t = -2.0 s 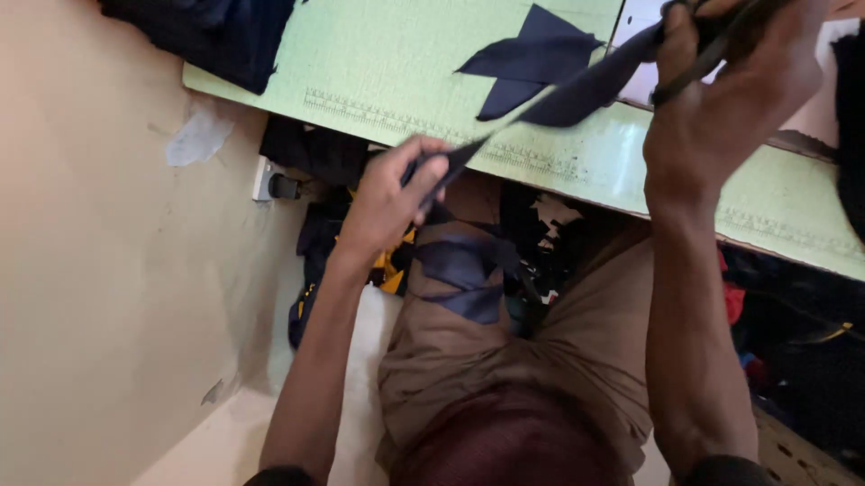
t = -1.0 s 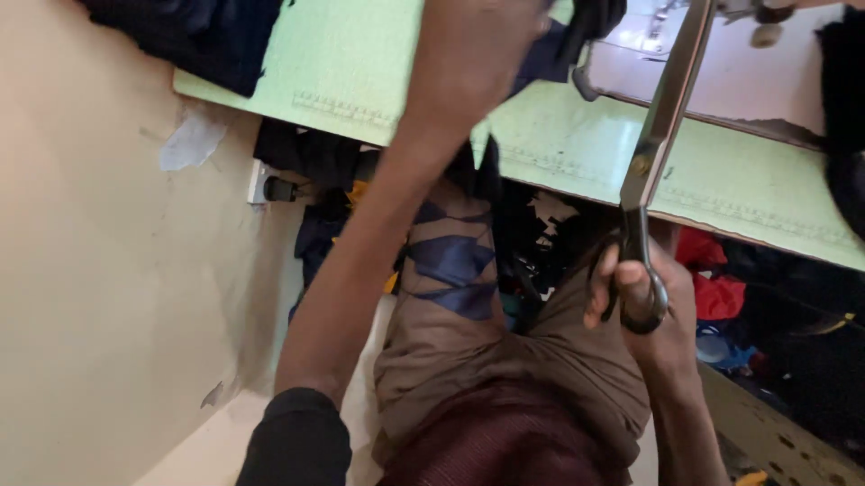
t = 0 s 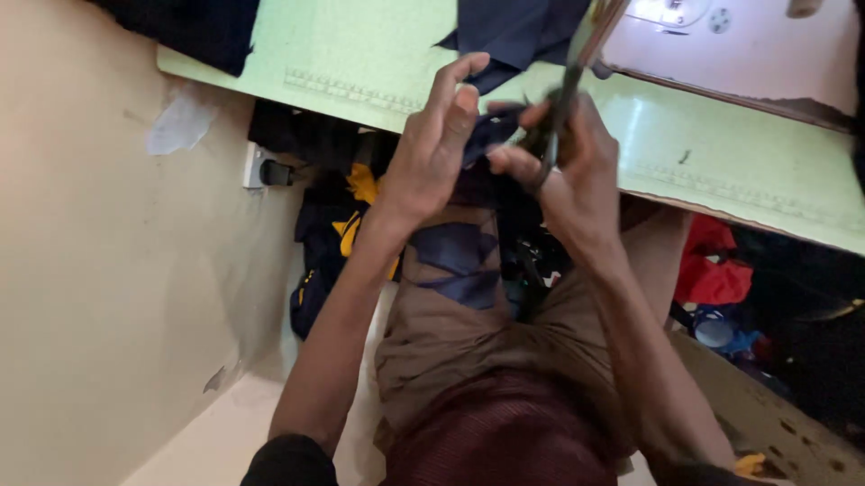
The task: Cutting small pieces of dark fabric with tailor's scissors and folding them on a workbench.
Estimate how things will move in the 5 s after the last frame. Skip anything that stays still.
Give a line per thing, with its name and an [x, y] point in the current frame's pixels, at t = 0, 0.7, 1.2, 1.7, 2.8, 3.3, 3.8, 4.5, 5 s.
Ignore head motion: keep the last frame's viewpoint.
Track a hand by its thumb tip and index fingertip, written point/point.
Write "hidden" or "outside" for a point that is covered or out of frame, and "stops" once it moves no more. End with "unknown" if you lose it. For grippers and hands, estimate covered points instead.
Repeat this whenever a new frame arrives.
black-handled tailor's scissors: [574, 74] [556, 172] [542, 81] hidden [767, 60] [494, 229] [499, 179] [543, 106] [533, 100]
chain of small navy fabric pieces: [493, 128] [416, 81] [441, 109] [432, 107] [413, 154] [409, 95] [399, 100] [446, 147] [399, 95]
left hand: [459, 103]/[487, 60] [411, 80]/[423, 103] [404, 99]/[438, 51] [412, 118]/[420, 133] [410, 151]/[423, 147] [392, 99]/[414, 86] [382, 103]/[400, 90] [422, 144]/[433, 108] [395, 130]/[409, 118]
right hand: [493, 156]/[527, 131] [553, 238]/[551, 268] [476, 179]/[517, 160] unknown

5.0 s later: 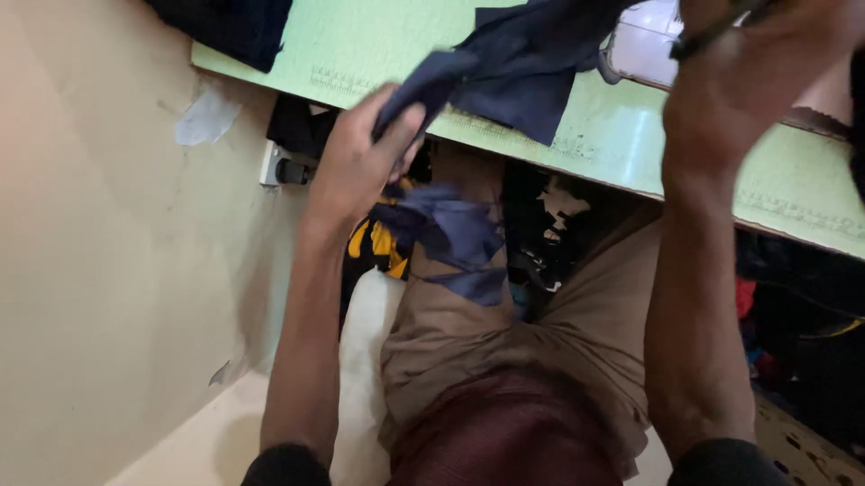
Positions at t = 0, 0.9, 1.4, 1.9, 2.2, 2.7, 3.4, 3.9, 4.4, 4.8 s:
black-handled tailor's scissors: [555, 96] [539, 85] [632, 89] [651, 100] [653, 116] [683, 58] [491, 161] [536, 87] [692, 35] [512, 217]
chain of small navy fabric pieces: [430, 88] [432, 110] [406, 106] [552, 114] [585, 124] [489, 88] [444, 100] [503, 149] [476, 73] [444, 86]
left hand: [426, 119]/[436, 112] [440, 124]/[442, 98] [413, 120]/[439, 125] [537, 139]/[557, 87] [559, 157]/[598, 99] [463, 95]/[460, 114] [444, 97]/[445, 107] [496, 152]/[504, 89] [448, 74]/[459, 85] [452, 82]/[454, 76]

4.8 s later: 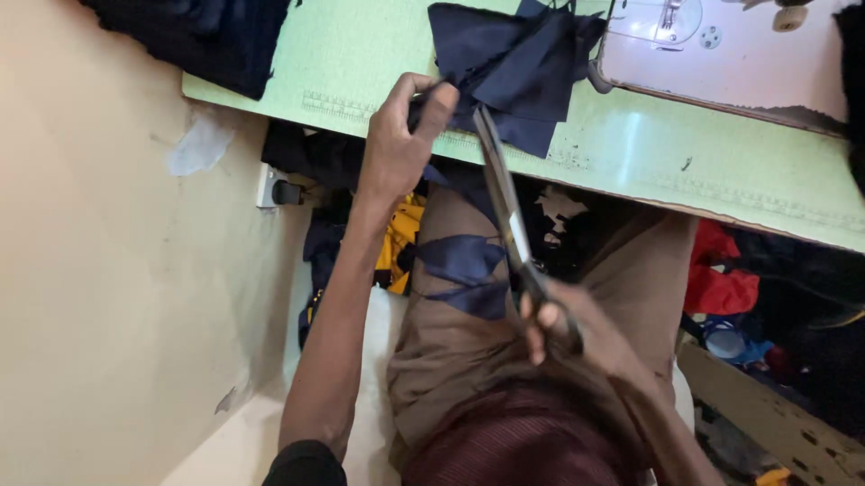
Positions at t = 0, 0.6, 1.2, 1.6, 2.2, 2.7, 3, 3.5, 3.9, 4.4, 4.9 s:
black-handled tailor's scissors: [514, 229] [575, 101] [844, 123] [706, 75] outside [658, 18] [511, 226] [563, 80] [793, 1] [491, 238] [531, 90]
chain of small navy fabric pieces: [439, 103] [455, 133] [745, 154] [570, 156] [519, 99] [427, 83] [414, 84] [454, 138] [440, 126] [419, 102] [470, 148]
left hand: [447, 100]/[448, 92] [435, 129]/[474, 111] [220, 20]/outside [538, 194]/[523, 135] [323, 166]/[337, 153] [424, 81]/[420, 102] [404, 89]/[419, 109] [433, 133]/[459, 148] [414, 136]/[425, 155] [408, 109]/[430, 115] [452, 151]/[463, 96]
right hand: [540, 313]/[523, 320] [480, 208]/[518, 186] [659, 131]/[715, 127] [582, 188]/[626, 161] outside [598, 111]/[626, 117] [538, 292]/[518, 313] [487, 188]/[518, 167] outside [519, 295]/[499, 305] [463, 166]/[492, 150]

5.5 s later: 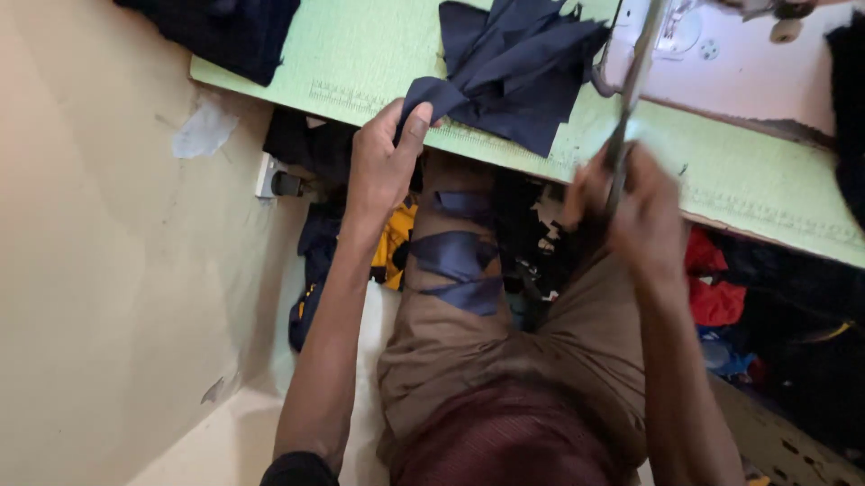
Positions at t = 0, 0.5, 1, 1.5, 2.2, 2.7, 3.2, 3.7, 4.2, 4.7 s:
black-handled tailor's scissors: [629, 101] [511, 162] [568, 99] [646, 41] [489, 162] [626, 88] [592, 133] [527, 143] [748, 81] [537, 220]
chain of small navy fabric pieces: [430, 99] [411, 105] [489, 147] [449, 114] [405, 146] [492, 78] [421, 108] [410, 121] [534, 115] [433, 113]
left hand: [426, 109]/[436, 120] [413, 123]/[416, 91] [488, 154]/[470, 74] [432, 127]/[438, 147] [388, 122]/[395, 94] [496, 125]/[503, 33] [428, 118]/[421, 129] [414, 129]/[427, 149] [449, 171]/[461, 179] [414, 109]/[439, 125]
right hand: [585, 162]/[581, 180] [514, 234]/[534, 247] [499, 143]/[525, 135] [647, 40]/[694, 55] [485, 242]/[498, 253] [527, 28]/[615, 15] [562, 203]/[560, 249] [499, 214]/[510, 231] [670, 29]/[718, 60] [554, 296]/[536, 308]

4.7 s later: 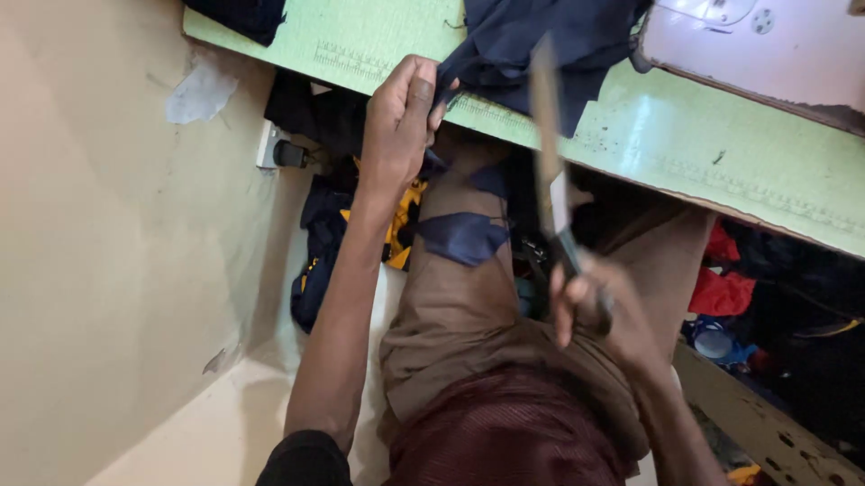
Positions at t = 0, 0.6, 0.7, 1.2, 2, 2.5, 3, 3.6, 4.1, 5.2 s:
black-handled tailor's scissors: [557, 203] [582, 92] [580, 87] [728, 17] [496, 110] [586, 78] [659, 79] [721, 50] [511, 146] [720, 24]
chain of small navy fabric pieces: [450, 78] [478, 134] [529, 146] [474, 74] [437, 90] [493, 116] [524, 131] [452, 79] stops
left hand: [430, 73]/[455, 93] [448, 109]/[463, 62] [504, 139]/[492, 58] [451, 90]/[442, 127] [406, 104]/[434, 110] [466, 134]/[485, 132] [498, 152]/[507, 134] [466, 93]/[478, 86] [447, 83]/[455, 86] [450, 96]/[475, 113]
right hand: [570, 285]/[549, 295] [504, 197]/[532, 168] [499, 175]/[532, 140] outside/[739, 19] [516, 174]/[494, 201] [502, 145]/[532, 129] [551, 147]/[583, 122] [668, 81]/[682, 80] [538, 222]/[522, 237] [701, 8]/outside

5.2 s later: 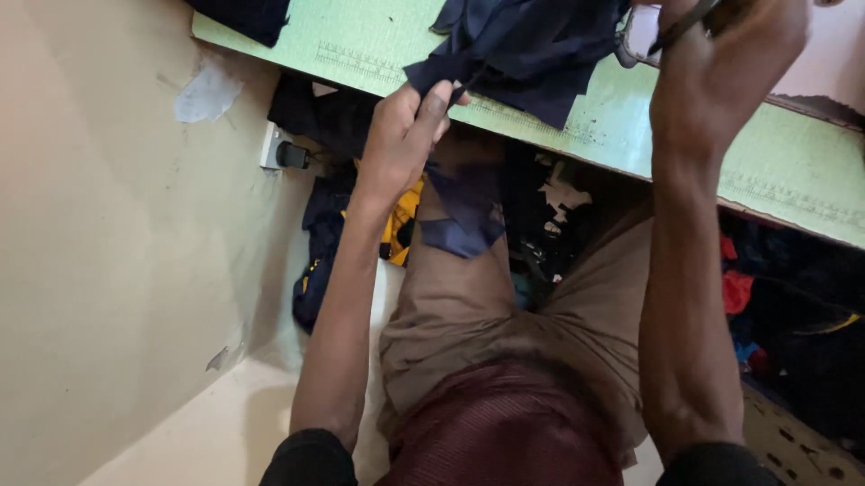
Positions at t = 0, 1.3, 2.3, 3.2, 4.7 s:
black-handled tailor's scissors: [692, 19] hidden [514, 108] [597, 84] [578, 81]
chain of small navy fabric pieces: [443, 74] [476, 116] [439, 82] [514, 148] [477, 120]
left hand: [443, 92]/[468, 109] [476, 130]/[494, 110] [421, 90]/[437, 89] [512, 157]/[511, 159] [471, 121]/[458, 88]

